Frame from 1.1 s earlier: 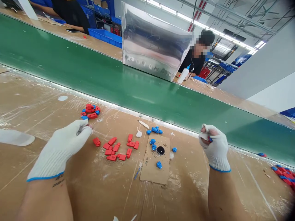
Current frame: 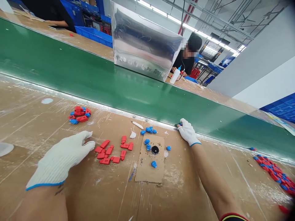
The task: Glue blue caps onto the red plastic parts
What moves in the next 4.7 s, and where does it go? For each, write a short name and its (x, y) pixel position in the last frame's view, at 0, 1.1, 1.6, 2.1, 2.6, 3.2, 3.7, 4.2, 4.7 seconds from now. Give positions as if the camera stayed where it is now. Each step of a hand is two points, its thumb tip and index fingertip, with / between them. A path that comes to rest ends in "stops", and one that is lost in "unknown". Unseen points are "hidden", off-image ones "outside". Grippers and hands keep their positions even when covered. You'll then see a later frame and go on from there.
red part with blue cap: (178, 126) (181, 136) stops
red plastic part: hidden (113, 134) (111, 134) (109, 133) (108, 133) stops
blue cap: (169, 148) (164, 146) (158, 150) stops
left hand: (92, 142)/(88, 136) (113, 136)/(114, 133) (111, 136)/(115, 133) (110, 136)/(116, 130) (109, 136)/(114, 130) (108, 135)/(112, 132) stops
right hand: (180, 124)/(181, 121) (167, 149)/(168, 154) (163, 152)/(157, 146) (164, 153)/(156, 147) (164, 151)/(157, 145) (164, 150)/(159, 146) (164, 150)/(154, 139) stops

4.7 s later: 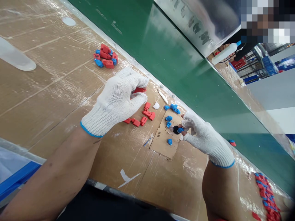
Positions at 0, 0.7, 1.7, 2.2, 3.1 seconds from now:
red plastic part: (139, 90) (170, 118) (182, 137) (185, 148) (235, 137)
blue cap: (180, 130) (204, 132) (192, 139) (192, 151) (239, 138)
left hand: (137, 94)/(142, 92) (169, 124)/(170, 112) (193, 138)/(177, 144) (185, 137)/(174, 150) (145, 112)/(146, 112)
right hand: (186, 133)/(180, 118) (203, 134)/(216, 126) (193, 141)/(202, 149) (218, 169)/(193, 158) (244, 129)/(239, 132)

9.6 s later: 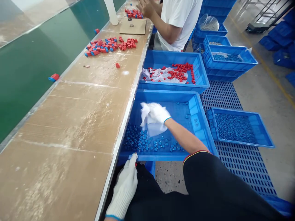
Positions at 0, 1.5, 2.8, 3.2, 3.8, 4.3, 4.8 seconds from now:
white cloth sheet: (152, 121) (174, 114) stops
handful of blue caps: hidden hidden hidden hidden hidden (141, 126) (51, 171)
left hand: (130, 168)/(136, 155) (129, 171)/(131, 157) (141, 168)/(142, 164) (128, 180)/(132, 159) (131, 169)/(135, 155) (130, 176)/(136, 159) (147, 175)/(145, 169)
right hand: (148, 113)/(146, 110) (123, 136)/(124, 132) outside (154, 142)/(148, 131) (122, 149)/(117, 141) (133, 129)/(137, 128) (56, 176)/(38, 183)

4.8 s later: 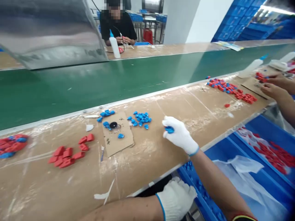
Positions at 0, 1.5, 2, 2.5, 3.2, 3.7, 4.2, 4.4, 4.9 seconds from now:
left hand: (189, 200)/(190, 193) (175, 180)/(181, 175) (174, 181)/(180, 175) (180, 195)/(186, 185) (182, 192)/(184, 183) (170, 177)/(176, 173) (173, 178)/(176, 170) (173, 178)/(177, 171) (174, 189)/(182, 179)

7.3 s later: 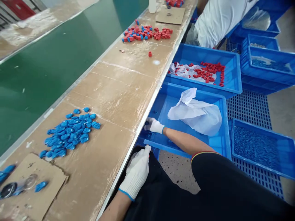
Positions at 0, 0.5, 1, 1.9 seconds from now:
handful of blue caps: (147, 124) (162, 121) (65, 122) hidden
left hand: (143, 157)/(148, 147) (147, 167)/(154, 154) (156, 158)/(155, 155) (155, 158)/(159, 155)
right hand: (140, 126)/(141, 124) (157, 123)/(162, 116) (66, 131)/(65, 125) (84, 114)/(88, 104)

